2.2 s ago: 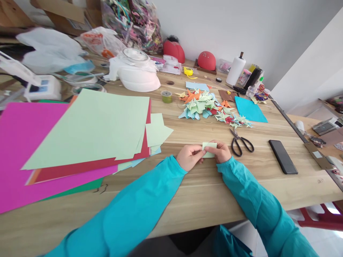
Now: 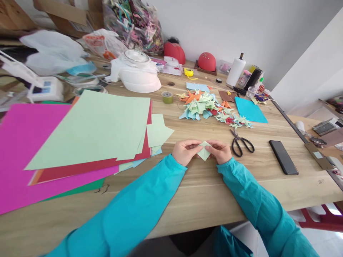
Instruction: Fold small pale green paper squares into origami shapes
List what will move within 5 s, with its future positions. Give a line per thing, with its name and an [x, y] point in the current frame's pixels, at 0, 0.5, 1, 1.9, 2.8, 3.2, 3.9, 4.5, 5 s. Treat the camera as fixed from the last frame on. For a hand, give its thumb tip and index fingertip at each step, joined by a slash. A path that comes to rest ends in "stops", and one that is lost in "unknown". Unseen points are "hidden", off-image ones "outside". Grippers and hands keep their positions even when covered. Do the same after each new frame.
small pale green folded paper: [204, 151] [204, 151] [204, 152] [202, 150] [204, 154] [205, 157] [205, 160] [208, 167] [209, 167]
left hand: [205, 147]/[204, 144] [204, 147]/[202, 143] [203, 147]/[203, 143] [206, 149]/[203, 144] [205, 147]/[205, 149] [208, 149]/[207, 154] [207, 150]/[206, 155] [209, 156]/[205, 161] [208, 158]/[202, 163]
right hand: [206, 147]/[206, 143] [207, 146]/[207, 143] [206, 147]/[207, 145] [207, 145]/[205, 145] [205, 147]/[207, 149] [206, 148]/[208, 153] [207, 150]/[209, 156] [206, 154]/[210, 164] [209, 153]/[209, 165]

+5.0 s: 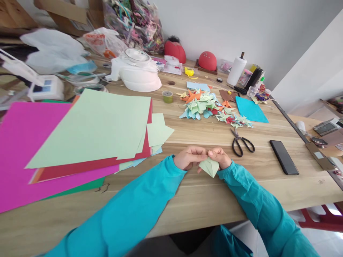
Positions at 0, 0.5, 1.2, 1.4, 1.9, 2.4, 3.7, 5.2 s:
small pale green folded paper: [210, 167] [207, 166] [210, 164] [209, 167] [207, 155] [206, 154] [205, 143] [204, 149]
left hand: [209, 158]/[203, 162] [209, 157]/[208, 162] [210, 155]/[211, 160] [210, 156]/[207, 163] [206, 146]/[203, 152] [207, 151]/[208, 145] [209, 149]/[206, 139] [205, 146]/[205, 141]
right hand: [209, 152]/[209, 165] [207, 150]/[208, 164] [209, 147]/[208, 163] [210, 149]/[208, 164] [212, 143]/[214, 161] [210, 143]/[209, 152] [203, 149]/[204, 143] [206, 146]/[206, 144]

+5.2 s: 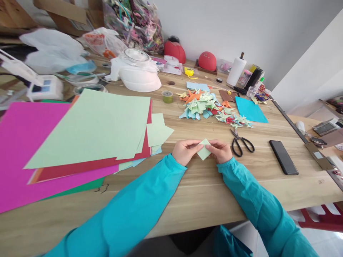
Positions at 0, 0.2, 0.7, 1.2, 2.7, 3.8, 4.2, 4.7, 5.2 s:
small pale green folded paper: [204, 149] [204, 151] [203, 154] [202, 152] [204, 146] [205, 142] stops
left hand: [205, 146]/[205, 141] [206, 146]/[204, 141] [205, 147]/[204, 144] [206, 149]/[203, 144] [200, 140]/[199, 131] [204, 147]/[206, 140] [202, 146]/[203, 142] [206, 147]/[204, 146] [205, 145]/[205, 141]
right hand: [206, 146]/[206, 144] [206, 147]/[206, 143] [205, 148]/[207, 146] [206, 149]/[206, 146] [210, 145]/[210, 136] [210, 143]/[207, 139] [207, 150]/[206, 142] [208, 144]/[207, 144] [209, 142]/[210, 144]

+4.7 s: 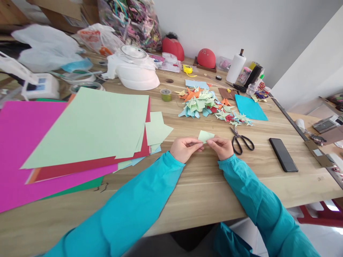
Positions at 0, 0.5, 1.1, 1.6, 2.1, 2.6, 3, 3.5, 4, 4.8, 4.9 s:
left hand: [206, 145]/[204, 144] [204, 143]/[204, 139] [208, 149]/[203, 147] [211, 149]/[209, 148] [210, 148]/[208, 150] [209, 147]/[208, 150] [209, 148]/[206, 152] [210, 150]/[207, 151] [209, 150]/[206, 153] stops

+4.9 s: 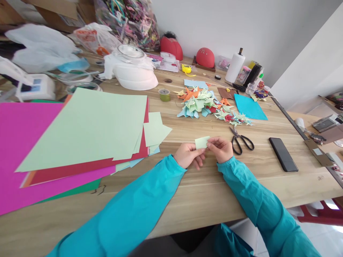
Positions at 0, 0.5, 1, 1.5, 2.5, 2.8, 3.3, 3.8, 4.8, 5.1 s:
small pale green folded paper: [202, 143] [204, 144] [205, 146] [204, 146] [208, 144] stops
right hand: [206, 144]/[208, 142] [208, 139]/[209, 152] [207, 141]/[210, 157] [205, 144]/[209, 159] [206, 142]/[211, 157] [206, 142]/[211, 157] [203, 147]/[209, 160] [206, 143]/[211, 158] [206, 144]/[211, 158] [204, 146]/[209, 159]

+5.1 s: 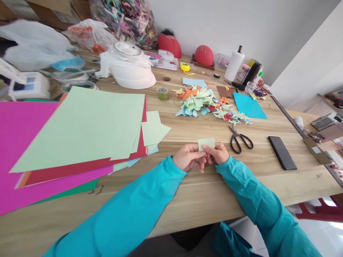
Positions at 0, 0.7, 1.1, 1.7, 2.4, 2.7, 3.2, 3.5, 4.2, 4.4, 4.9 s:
left hand: [209, 153]/[206, 156] [209, 151]/[203, 156] [207, 148]/[203, 153] [208, 149]/[204, 153] [208, 152]/[202, 155] [208, 150]/[200, 156] [206, 145]/[200, 154] [204, 142]/[199, 151] [197, 135]/[198, 147] [203, 140]/[198, 147] [202, 139]/[197, 146]
right hand: [202, 146]/[208, 159] [206, 141]/[211, 156] [210, 138]/[212, 153] [203, 144]/[207, 158] [201, 146]/[208, 160] [203, 145]/[211, 159] [206, 140]/[209, 158] [212, 135]/[209, 156] [209, 137]/[209, 155] [208, 137]/[209, 154] [206, 140]/[207, 154]

